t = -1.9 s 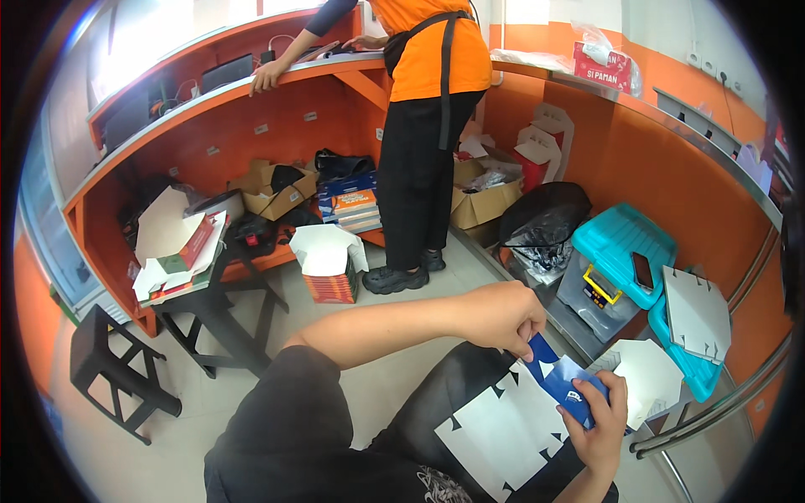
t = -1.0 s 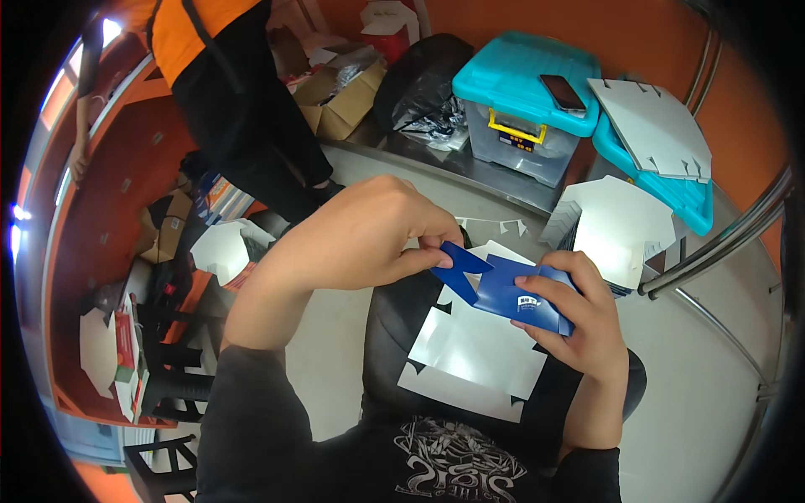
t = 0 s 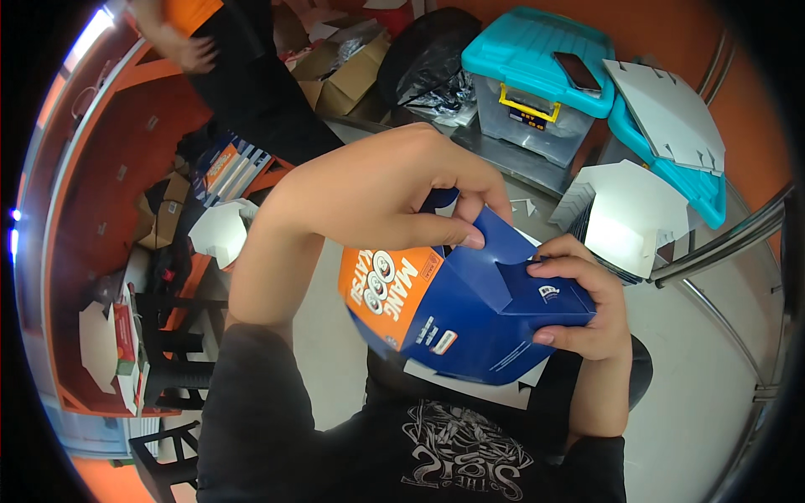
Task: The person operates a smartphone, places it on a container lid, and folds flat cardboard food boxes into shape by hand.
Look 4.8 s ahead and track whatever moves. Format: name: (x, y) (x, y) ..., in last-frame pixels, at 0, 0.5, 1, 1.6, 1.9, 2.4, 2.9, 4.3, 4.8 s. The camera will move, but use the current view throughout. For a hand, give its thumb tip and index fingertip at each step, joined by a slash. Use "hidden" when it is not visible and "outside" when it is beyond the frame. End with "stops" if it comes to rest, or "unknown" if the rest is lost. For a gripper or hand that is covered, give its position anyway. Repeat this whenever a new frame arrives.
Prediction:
blue cardboard food box: (465, 299) (520, 300) (516, 299) (514, 295) (511, 307) (509, 297) (512, 306) (516, 246) (466, 266)
left hand: (462, 237)/(486, 215) (492, 254)/(513, 234) (485, 256)/(505, 240) (487, 251)/(503, 237) (493, 272)/(500, 255) (494, 268)/(502, 251) (508, 271)/(517, 260) (403, 264)/(403, 167) (433, 277)/(446, 235)
right hand: (529, 339)/(530, 272) (523, 332)/(530, 289) (515, 333)/(527, 290) (514, 328)/(536, 271) (509, 343)/(541, 288) (508, 338)/(539, 277) (505, 341)/(530, 276) (548, 285)/(553, 277) (478, 304)/(481, 247)

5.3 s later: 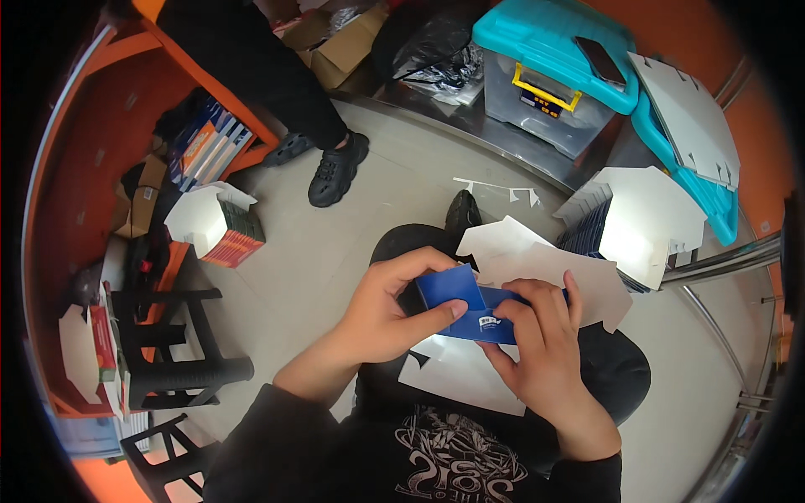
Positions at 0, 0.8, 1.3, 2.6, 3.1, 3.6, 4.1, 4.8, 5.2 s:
blue cardboard food box: (484, 302) (491, 307) (488, 310) (520, 284) (514, 299) (490, 301) (499, 291) (505, 243) (558, 249)
left hand: (457, 308)/(463, 282) (470, 306)/(470, 287) (462, 302)/(474, 280) (474, 340)/(456, 334) (467, 338)/(464, 330) (472, 344)/(469, 327) (473, 348)/(475, 273) (442, 303)/(428, 212) (455, 292)/(434, 174)
right hand: (491, 340)/(502, 308) (492, 340)/(503, 304) (489, 343)/(497, 314) (542, 290)/(568, 244) (532, 312)/(556, 262) (495, 344)/(497, 305) (497, 349)/(504, 301) (534, 314)/(579, 239) (582, 335)/(631, 257)

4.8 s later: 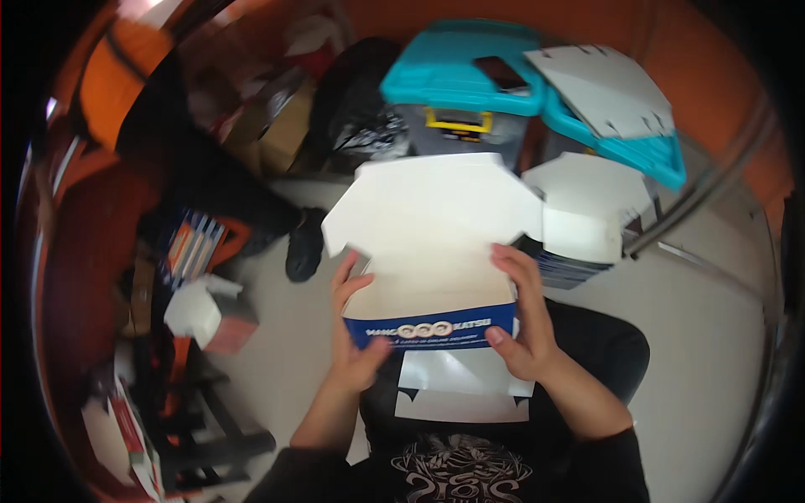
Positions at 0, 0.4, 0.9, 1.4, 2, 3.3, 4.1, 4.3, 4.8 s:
blue cardboard food box: (430, 277) (471, 266) (605, 183) (596, 220) (588, 218) (552, 205) (542, 204) (540, 206) (531, 196)
left hand: (392, 340)/(365, 271) (392, 328)/(358, 239) (568, 236)/(570, 144) (538, 212)/(514, 172) (541, 223)/(518, 185) (559, 253)/(548, 251) (549, 254)/(545, 244) (548, 260)/(541, 254) (575, 223)/(558, 220)
right hand: (478, 326)/(496, 250) (525, 330)/(542, 247) (627, 245)/(627, 229) (627, 265)/(621, 255) (609, 262)/(603, 252) (580, 260)/(574, 247) (565, 273)/(557, 262) (568, 273)/(559, 264) (569, 235)/(568, 248)

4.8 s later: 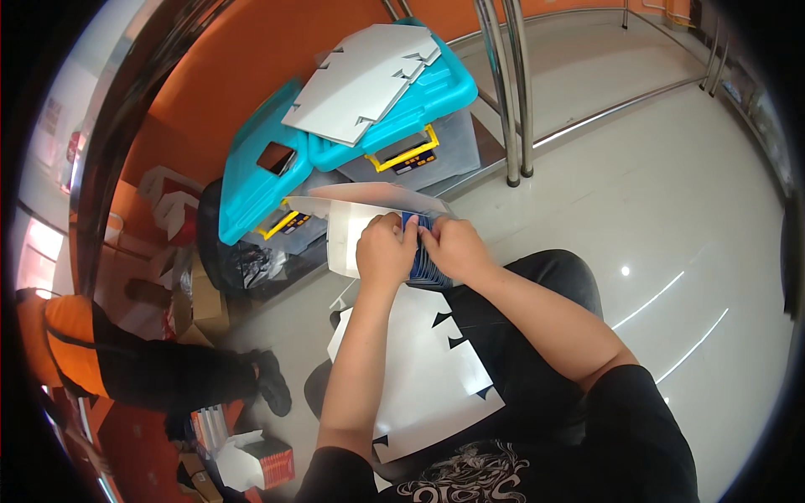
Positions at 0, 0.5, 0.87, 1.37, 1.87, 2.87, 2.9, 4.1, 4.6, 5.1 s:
blue cardboard food box: (362, 229) (364, 232) (365, 230) (363, 234) (359, 226) (401, 214) (404, 215) (394, 217) stops
stack of nested blue food boxes: (425, 268) (425, 268) (425, 268) (425, 268) (425, 268) (422, 264) (423, 264) (407, 270) (405, 269) (399, 269)
left hand: (414, 216)/(402, 225) (415, 220)/(404, 225) (416, 220)/(405, 226) (412, 222)/(402, 229) (419, 209)/(412, 218) (368, 253)/(365, 256) (373, 254)/(369, 255) (332, 225)/(333, 219) (325, 226)/(328, 220) (324, 225)/(312, 215)
right hand: (422, 228)/(436, 235) (423, 225)/(433, 227) (425, 224)/(433, 228) (422, 225)/(432, 228) (423, 222)/(429, 228) (435, 179)/(445, 178) (438, 177)/(449, 177) (441, 161)/(437, 151) (441, 155)/(442, 153) (444, 147)/(449, 150)

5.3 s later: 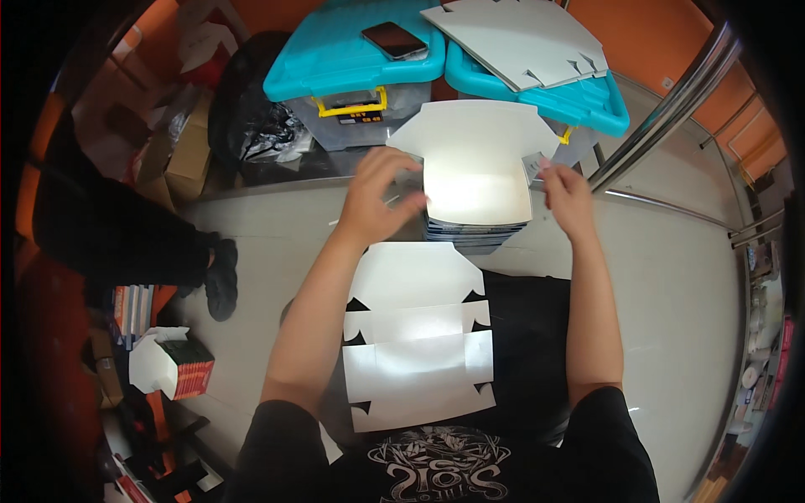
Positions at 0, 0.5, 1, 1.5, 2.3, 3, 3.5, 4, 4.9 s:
white and blue cardboard box blank: (418, 337) (418, 337) (414, 330) (419, 337) (394, 282) (369, 316) (364, 315) (368, 304) (337, 311)
left hand: (425, 189)/(414, 154) (442, 228)/(425, 210) (377, 268)/(368, 238) (368, 270)/(370, 246) (327, 295)/(322, 280) (376, 373)/(374, 365) (380, 357)/(374, 351) (383, 353)/(379, 345) (380, 353)/(374, 338)
right hand: (544, 158)/(541, 175) (523, 161)/(521, 171) (447, 374)/(439, 338) (465, 412)/(447, 399) (501, 319)/(510, 312) (461, 327)/(457, 308) (450, 352)/(450, 325) (452, 349)/(449, 337) (427, 371)/(418, 369)

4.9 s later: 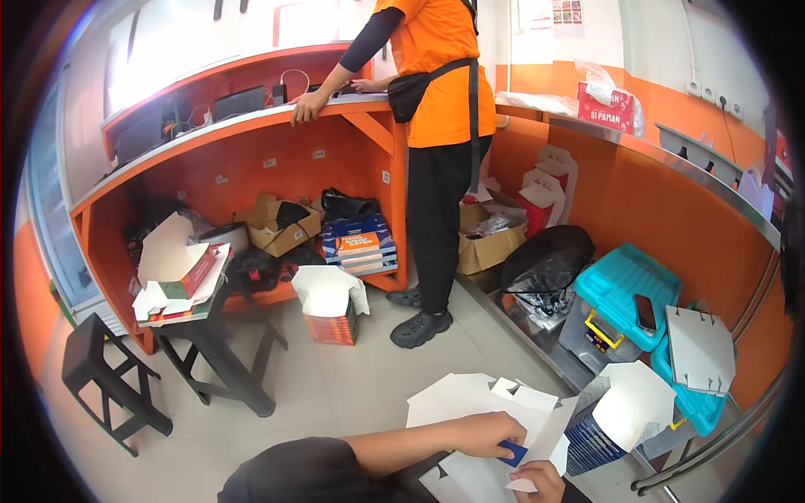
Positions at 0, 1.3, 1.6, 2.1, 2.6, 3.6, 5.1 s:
white and blue cardboard box blank: (503, 415) (495, 441) (492, 437) (496, 430) (494, 432) (518, 438) (529, 423)
left hand: (508, 451)/(514, 442) (507, 463)/(522, 462) (505, 464)/(522, 465) (511, 461)/(528, 453) (521, 463)/(521, 452) (493, 460)/(511, 445) (499, 420)/(500, 413)
right hand: (512, 484)/(519, 475) (534, 466)/(545, 453) (528, 472)/(538, 457) (526, 470)/(539, 454) (526, 470)/(538, 454) (517, 475)/(540, 448) (548, 457)/(551, 438)

